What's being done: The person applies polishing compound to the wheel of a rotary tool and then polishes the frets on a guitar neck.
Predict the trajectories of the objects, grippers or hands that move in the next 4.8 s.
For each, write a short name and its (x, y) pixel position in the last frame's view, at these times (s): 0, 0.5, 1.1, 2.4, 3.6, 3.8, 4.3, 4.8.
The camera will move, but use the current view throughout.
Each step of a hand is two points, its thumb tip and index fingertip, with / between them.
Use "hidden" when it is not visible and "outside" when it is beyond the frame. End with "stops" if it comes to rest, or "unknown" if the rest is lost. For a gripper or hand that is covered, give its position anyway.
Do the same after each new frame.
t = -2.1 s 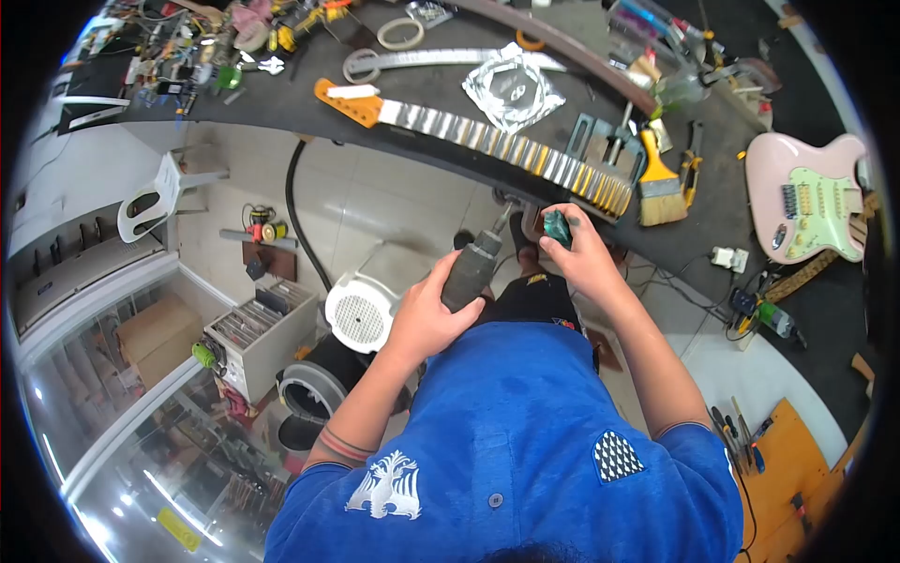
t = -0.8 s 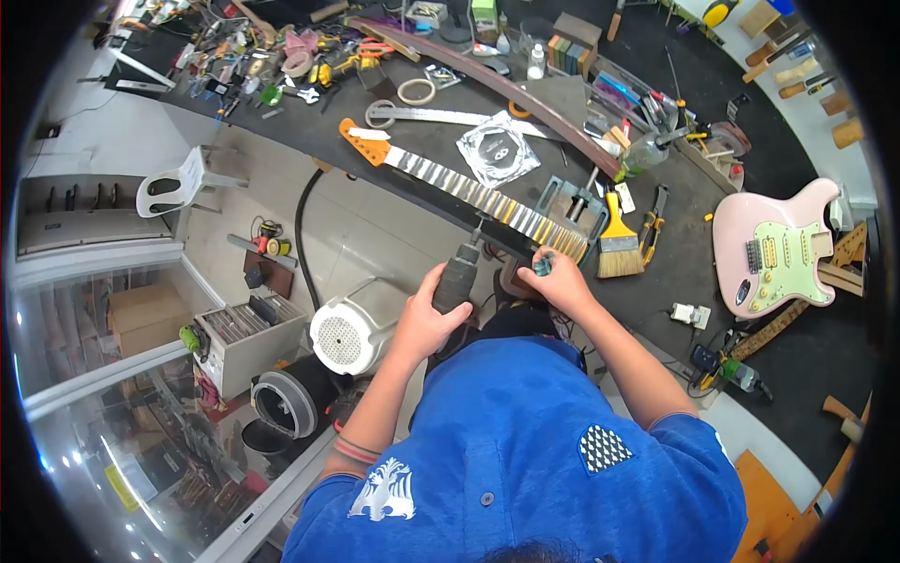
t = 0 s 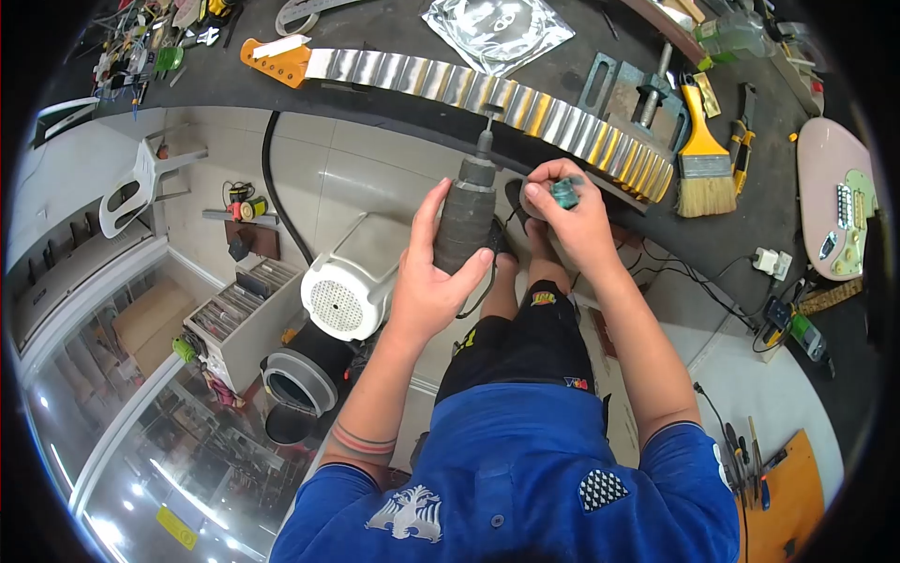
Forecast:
dark gray rotary tool: (468, 211) (499, 222) (505, 215) (515, 194) (521, 187) (514, 193) (514, 200) (506, 209)
left hand: (483, 254)/(441, 180) (506, 267)/(484, 194) (507, 262)/(491, 189) (519, 241)/(501, 162) (526, 235)/(506, 156) (518, 238)/(499, 158) (515, 246)/(500, 169) (508, 252)/(492, 176)
right hand: (527, 187)/(530, 183) (526, 194)/(524, 192) (530, 188)/(529, 187) (542, 159)/(532, 166) (545, 149)/(533, 163) (543, 150)/(533, 163) (542, 160)/(534, 171) (534, 167)/(527, 180)

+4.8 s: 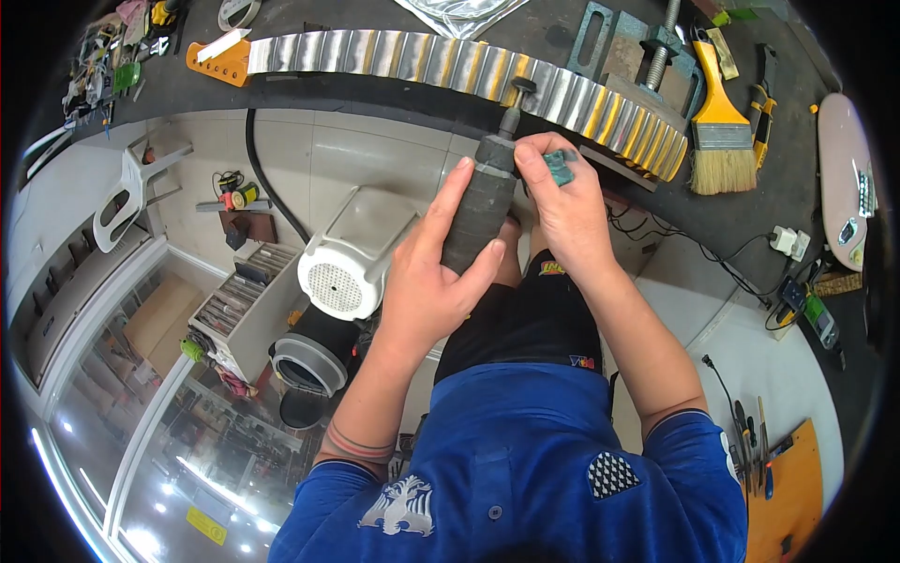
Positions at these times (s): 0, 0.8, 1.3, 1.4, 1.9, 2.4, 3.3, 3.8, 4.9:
dark gray rotary tool: (484, 198) (480, 199) (489, 192) (488, 195) (488, 193) (487, 221) (503, 212) (500, 216) (516, 178)
green polishing compound block: (557, 169) (558, 173) (563, 169) (563, 171) (561, 172) (558, 193) (576, 185) (572, 188) (577, 174)
left hand: (490, 248)/(463, 161) (485, 249)/(454, 160) (490, 243)/(463, 154) (491, 243)/(464, 153) (492, 244)/(462, 154) (489, 269)/(462, 186) (506, 259)/(482, 172) (505, 263)/(480, 176) (516, 233)/(491, 133)
right hand: (515, 144)/(510, 158) (514, 153)/(508, 153) (520, 146)/(514, 150) (520, 148)/(515, 154) (519, 150)/(513, 157) (515, 179)/(511, 182) (532, 173)/(530, 170) (530, 174)/(527, 174) (555, 132)/(529, 159)

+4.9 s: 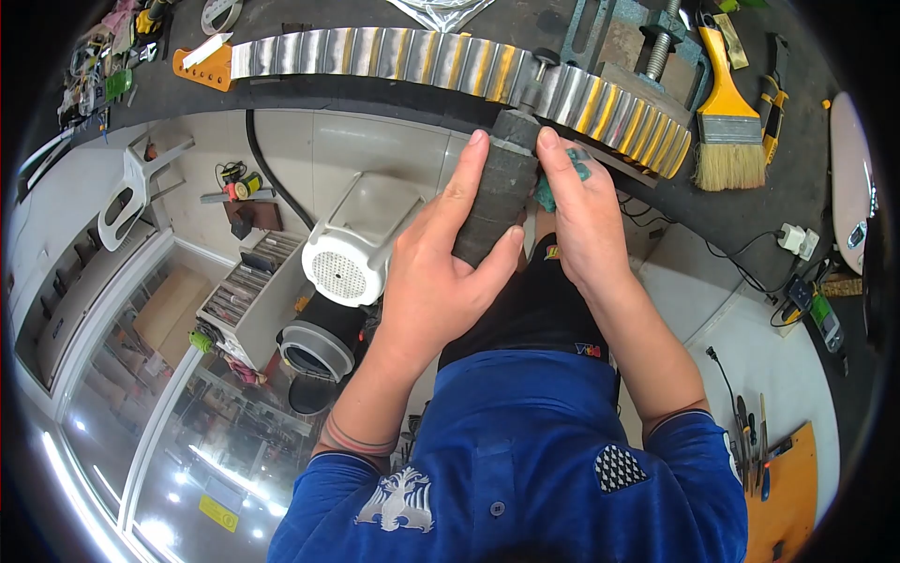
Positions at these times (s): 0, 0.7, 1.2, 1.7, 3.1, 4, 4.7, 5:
dark gray rotary tool: (502, 179) (495, 198) (494, 199) (496, 201) (504, 223) (504, 219) (514, 192) (517, 193)
green polishing compound block: (570, 172) (572, 177) (574, 174) (582, 178) (586, 191) (584, 190) stops
left hand: (504, 235)/(474, 132) (498, 253)/(468, 156) (497, 253)/(467, 158) (501, 255)/(472, 160) (502, 273)/(479, 185) (506, 270)/(481, 179) (514, 252)/(487, 152) (515, 254)/(488, 153)
right hand: (544, 128)/(519, 155) (535, 148)/(521, 164) (530, 150)/(520, 161) (534, 158)/(527, 154) (536, 188)/(533, 178) (539, 179)/(532, 178) (550, 157)/(536, 171) (556, 153)/(535, 172)

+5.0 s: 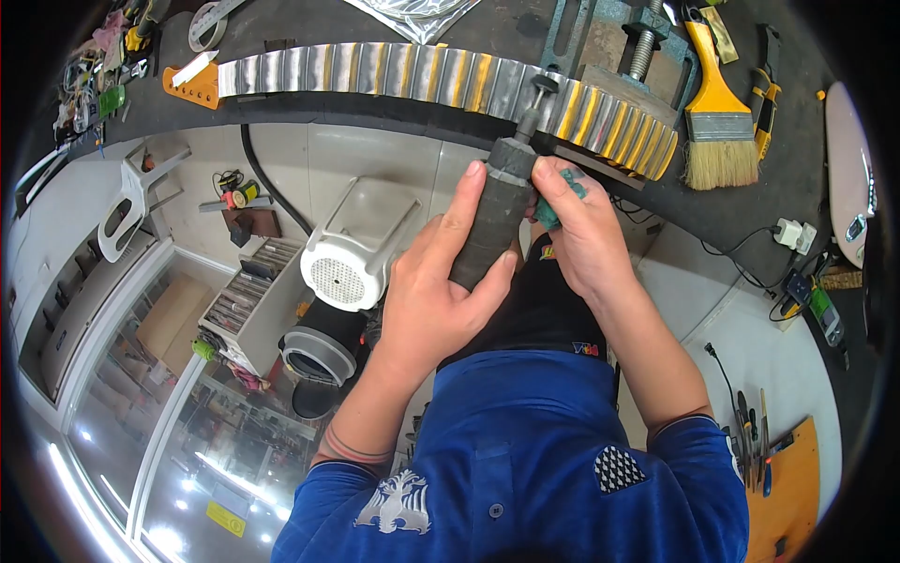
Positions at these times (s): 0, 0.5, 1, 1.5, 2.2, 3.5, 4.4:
dark gray rotary tool: (499, 203) (494, 212) (490, 221) (499, 238) (503, 237) (519, 204) (504, 254)
green polishing compound block: (565, 190) (565, 190) (565, 197) (576, 208) (579, 205) (581, 195) (578, 226)
right hand: (537, 160)/(518, 180) (540, 147)/(517, 174) (526, 178)/(515, 189) (533, 199)/(520, 182) (537, 196)/(526, 174) (558, 157)/(530, 177) (541, 213)/(526, 200)

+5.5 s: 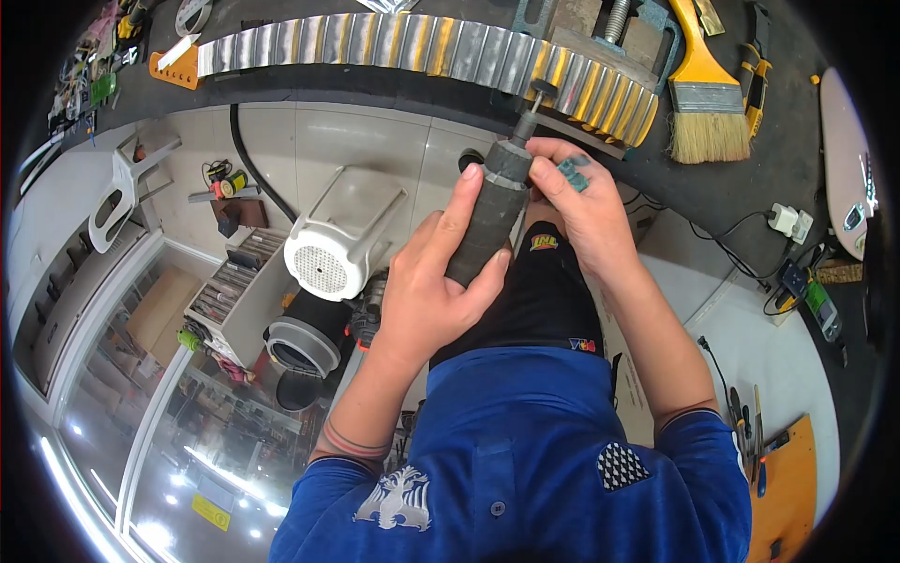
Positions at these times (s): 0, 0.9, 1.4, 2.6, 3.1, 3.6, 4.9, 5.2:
dark gray rotary tool: (495, 204) (495, 197) (494, 195) (496, 197) (495, 194) (493, 193) (470, 282) (463, 281)
green polishing compound block: (572, 175) (572, 170) (567, 173) (564, 181) (566, 176) (565, 175) (554, 198) (569, 207)
left hand: (494, 261)/(467, 166) (498, 253)/(470, 155) (499, 252)/(468, 149) (496, 254)/(470, 154) (500, 249)/(468, 149) (497, 249)/(465, 149) (470, 330)/(451, 245) (467, 326)/(443, 238)
right hand: (527, 165)/(513, 152) (529, 154)/(512, 146) (534, 143)/(508, 153) (533, 149)/(510, 160) (534, 143)/(511, 152) (531, 143)/(508, 149) (537, 213)/(552, 176) (542, 217)/(565, 192)

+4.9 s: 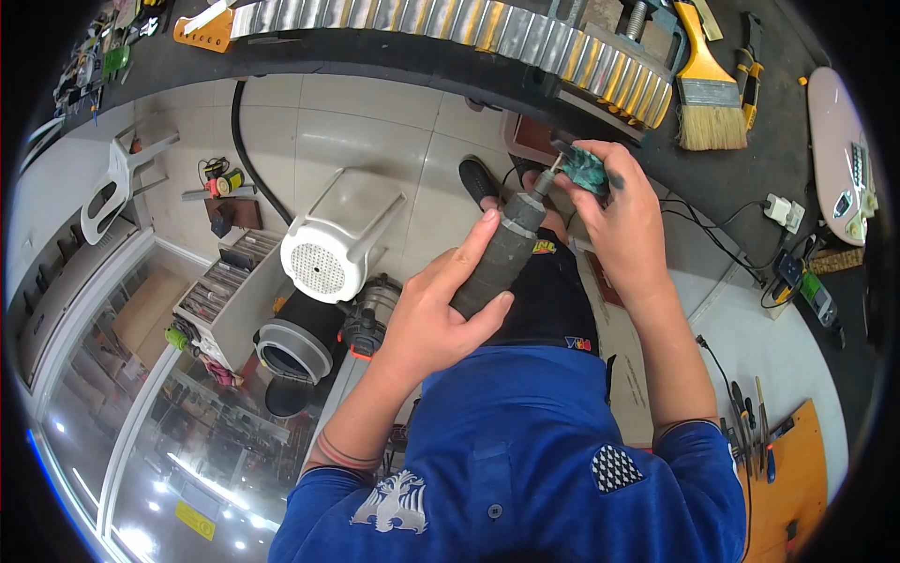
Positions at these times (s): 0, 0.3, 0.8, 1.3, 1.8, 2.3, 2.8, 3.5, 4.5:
dark gray rotary tool: (505, 251) (501, 246) (537, 185) (539, 187) (539, 188) (555, 163) (560, 151) (552, 162) (544, 173)
green polishing compound block: (584, 172) (598, 180) (611, 166) (612, 160) (612, 159) (618, 150) (616, 146) (618, 148) (612, 154)
left hand: (502, 302)/(487, 212) (500, 296)/(483, 202) (536, 234)/(521, 143) (537, 237)/(520, 148) (543, 237)/(523, 146) (555, 218)/(536, 122) (557, 205)/(540, 105) (550, 215)/(531, 115) (544, 224)/(526, 129)
right hand: (567, 186)/(582, 152) (573, 189)/(594, 166) (567, 156)/(564, 147) (568, 152)/(564, 149) (569, 149)/(564, 148) (581, 126)/(569, 139) (597, 108)/(566, 128) (592, 116)/(570, 133) (577, 132)/(560, 134)

